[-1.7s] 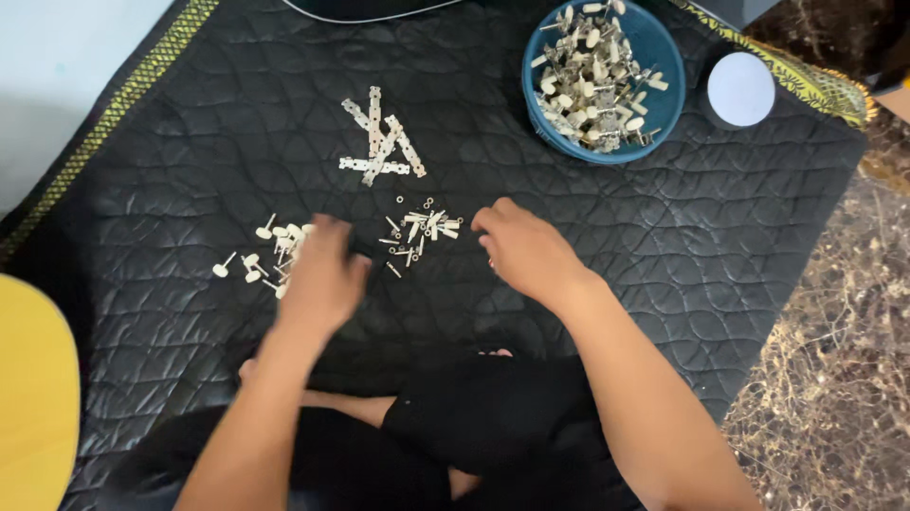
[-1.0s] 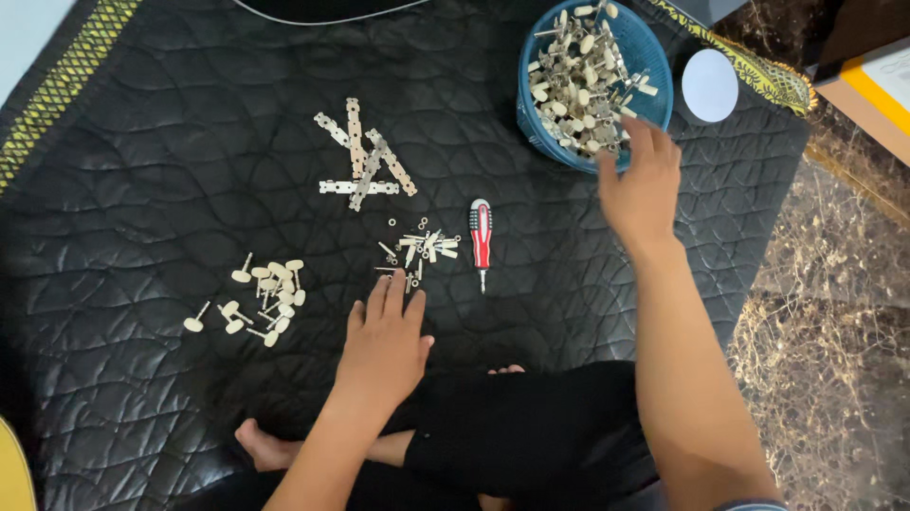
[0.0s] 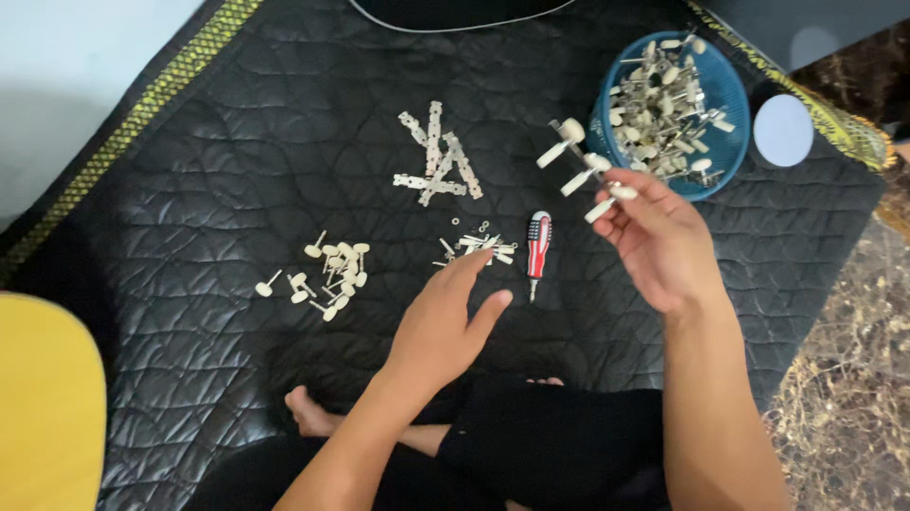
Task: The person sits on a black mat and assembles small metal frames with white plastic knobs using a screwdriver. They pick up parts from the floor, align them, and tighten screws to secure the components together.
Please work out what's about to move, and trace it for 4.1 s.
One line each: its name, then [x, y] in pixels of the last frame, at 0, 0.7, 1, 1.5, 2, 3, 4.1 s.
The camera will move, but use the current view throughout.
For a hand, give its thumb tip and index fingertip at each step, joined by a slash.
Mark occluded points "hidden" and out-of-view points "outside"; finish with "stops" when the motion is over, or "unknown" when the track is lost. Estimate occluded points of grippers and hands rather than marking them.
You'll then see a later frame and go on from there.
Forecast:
American flag pattern screwdriver: [537, 250] [537, 250] [537, 250] [537, 250] [536, 245] [543, 231] [543, 237]
metal guitar tuner strip with three white knobs: [586, 168] [505, 247] [504, 253] [459, 249] [449, 252] [405, 284] [432, 257]
left hand: [506, 295]/[490, 251] [472, 263]/[468, 241] [474, 262]/[463, 246] [463, 260]/[456, 247] [442, 246]/[449, 248] [364, 239]/[431, 255] [403, 238]/[434, 254]
right hand: [622, 193]/[609, 173] [549, 257]/[533, 237] [546, 262]/[529, 243] [486, 289]/[483, 260] [527, 280]/[528, 258] [531, 266]/[538, 250] [531, 253]/[553, 238]

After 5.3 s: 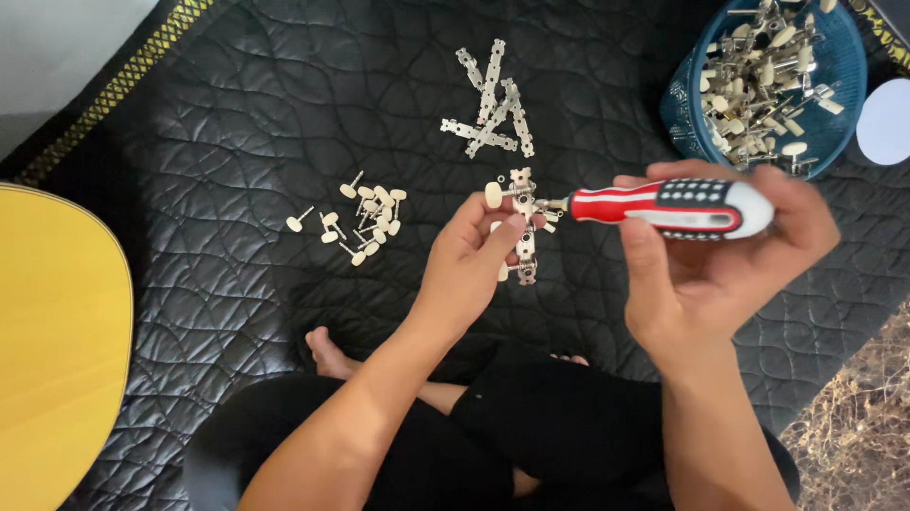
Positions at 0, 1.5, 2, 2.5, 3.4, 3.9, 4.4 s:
American flag pattern screwdriver: [661, 207] [629, 211] [627, 212] [622, 208] [591, 239] [633, 222] [612, 218]
metal guitar tuner strip with three white knobs: [523, 227] [525, 228] [527, 229] [527, 230] [524, 267] [536, 260] [530, 255]
left hand: [518, 218]/[521, 219] [523, 221]/[529, 217] [523, 221]/[531, 215] [526, 225]/[528, 223] [522, 254]/[525, 256] [534, 252]/[531, 258] [524, 246]/[526, 251]
right hand: [639, 219]/[758, 182] [604, 224]/[711, 195] [604, 225]/[712, 197] [602, 227]/[699, 194] [598, 250]/[623, 233] [651, 251]/[724, 189] [660, 246]/[689, 197]

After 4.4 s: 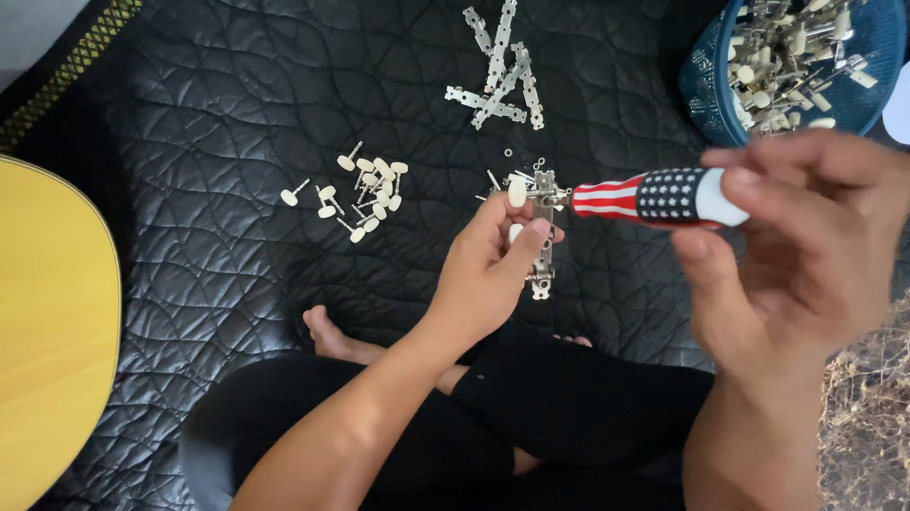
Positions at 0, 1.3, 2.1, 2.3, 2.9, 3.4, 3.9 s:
right hand: [700, 229]/[738, 175] [708, 220]/[737, 166] [706, 205]/[750, 174] [687, 218]/[753, 201] [731, 208]/[752, 158] [698, 219]/[753, 177] [703, 211]/[735, 172]

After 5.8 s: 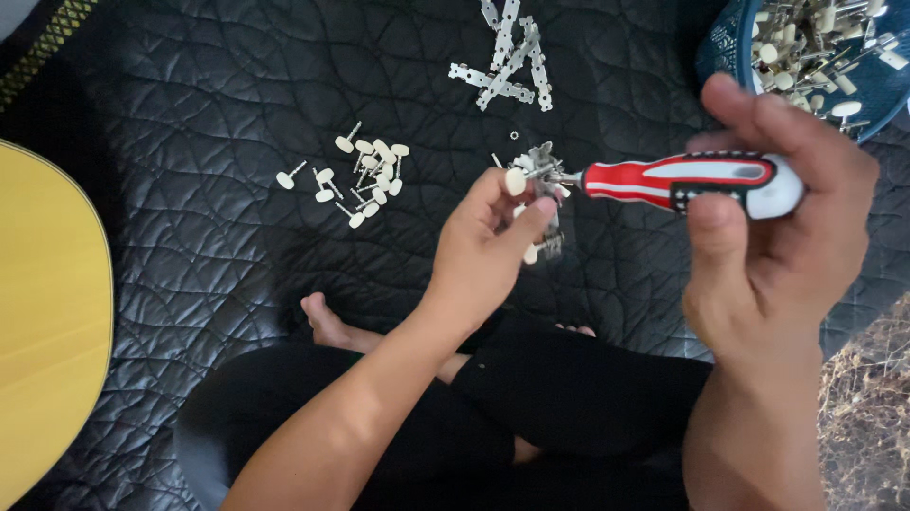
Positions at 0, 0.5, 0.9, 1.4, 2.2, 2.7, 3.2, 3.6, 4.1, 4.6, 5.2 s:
American flag pattern screwdriver: [675, 183] [579, 219] [559, 242] [563, 236] [533, 227] [547, 230] [587, 195] [619, 178] [594, 189] [601, 178] [591, 182]
metal guitar tuner strip with three white knobs: [543, 206] [525, 178] [537, 161] [529, 145] [501, 139] [511, 137] [537, 153] [551, 181] [547, 188] stops
left hand: [547, 203]/[544, 202] [532, 199]/[484, 151] [509, 185]/[507, 158] [491, 177]/[503, 142] [459, 170]/[480, 143] [468, 165]/[488, 138] [490, 172]/[508, 149] [515, 185]/[536, 165] [515, 188]/[537, 170] stops
right hand: [711, 204]/[767, 116] [603, 254]/[584, 205] [559, 276]/[557, 251] [552, 258]/[558, 211] [539, 236]/[523, 203] [544, 246]/[529, 190] [566, 235]/[605, 156] [641, 204]/[665, 139] [620, 208]/[658, 173] [641, 194]/[670, 156] [640, 202]/[654, 165]

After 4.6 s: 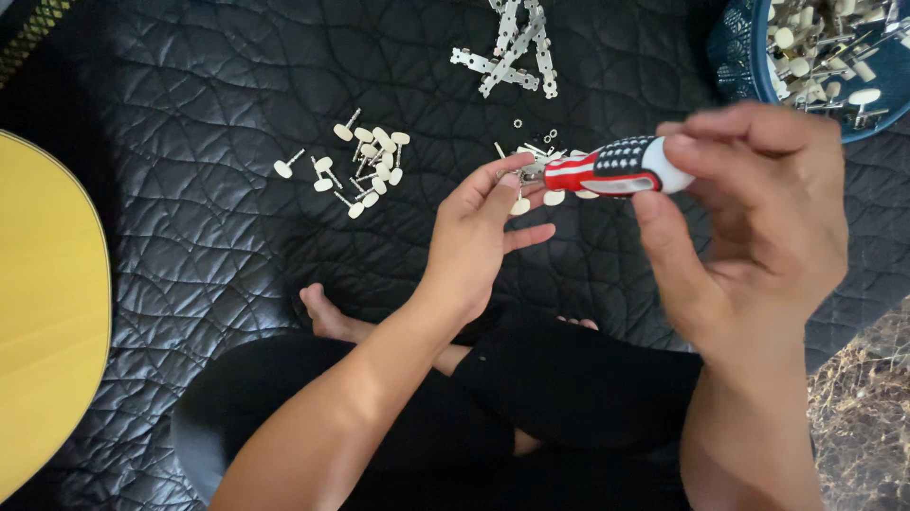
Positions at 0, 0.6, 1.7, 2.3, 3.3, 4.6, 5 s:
American flag pattern screwdriver: [606, 169] [596, 173] [616, 160] [601, 165] [567, 225] [551, 223] [549, 223]
metal guitar tuner strip with three white knobs: [547, 177] [547, 180] [550, 174] [545, 174] [510, 109] [445, 125] [444, 125]
left hand: [513, 177]/[535, 159] [511, 180]/[534, 163] [512, 175]/[534, 155] [509, 175]/[533, 157] [481, 168]/[492, 115] [463, 148]/[484, 127] [463, 148]/[486, 127]
right hand: [648, 186]/[680, 145] [646, 194]/[662, 155] [662, 176]/[695, 149] [644, 198]/[687, 139] [559, 247]/[555, 203] [545, 242]/[547, 189] [544, 244]/[543, 190]

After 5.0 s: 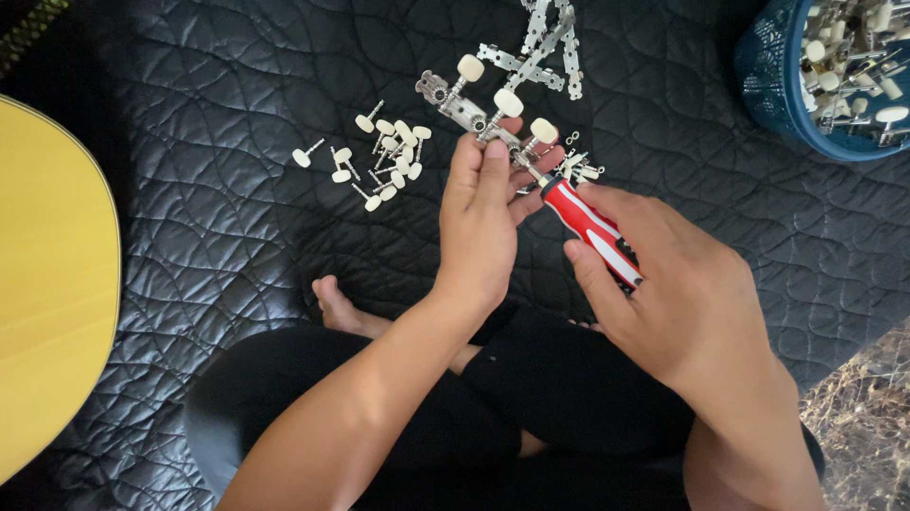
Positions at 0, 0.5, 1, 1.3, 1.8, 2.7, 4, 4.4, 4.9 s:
American flag pattern screwdriver: [586, 226] [578, 229] [552, 216] [546, 213] [548, 196] [580, 215] [584, 211] [547, 232] [537, 252]
metal guitar tuner strip with three white knobs: [478, 121] [483, 128] [463, 128] [465, 125] [481, 117] [487, 119] [475, 122] [454, 126] [460, 147]
left hand: [497, 145]/[519, 125] [503, 155]/[521, 138] [482, 146]/[496, 129] [480, 144]/[495, 134] [488, 139]/[501, 140] [497, 143]/[519, 129] [499, 142]/[512, 114] [489, 131]/[493, 104] [460, 145]/[516, 135]
right hand: [580, 246]/[582, 192] [572, 254]/[575, 204] [546, 229]/[533, 182] [543, 222]/[533, 178] [555, 216]/[531, 182] [575, 231]/[574, 184] [582, 231]/[583, 198] [537, 250]/[550, 205] [553, 249]/[546, 212]

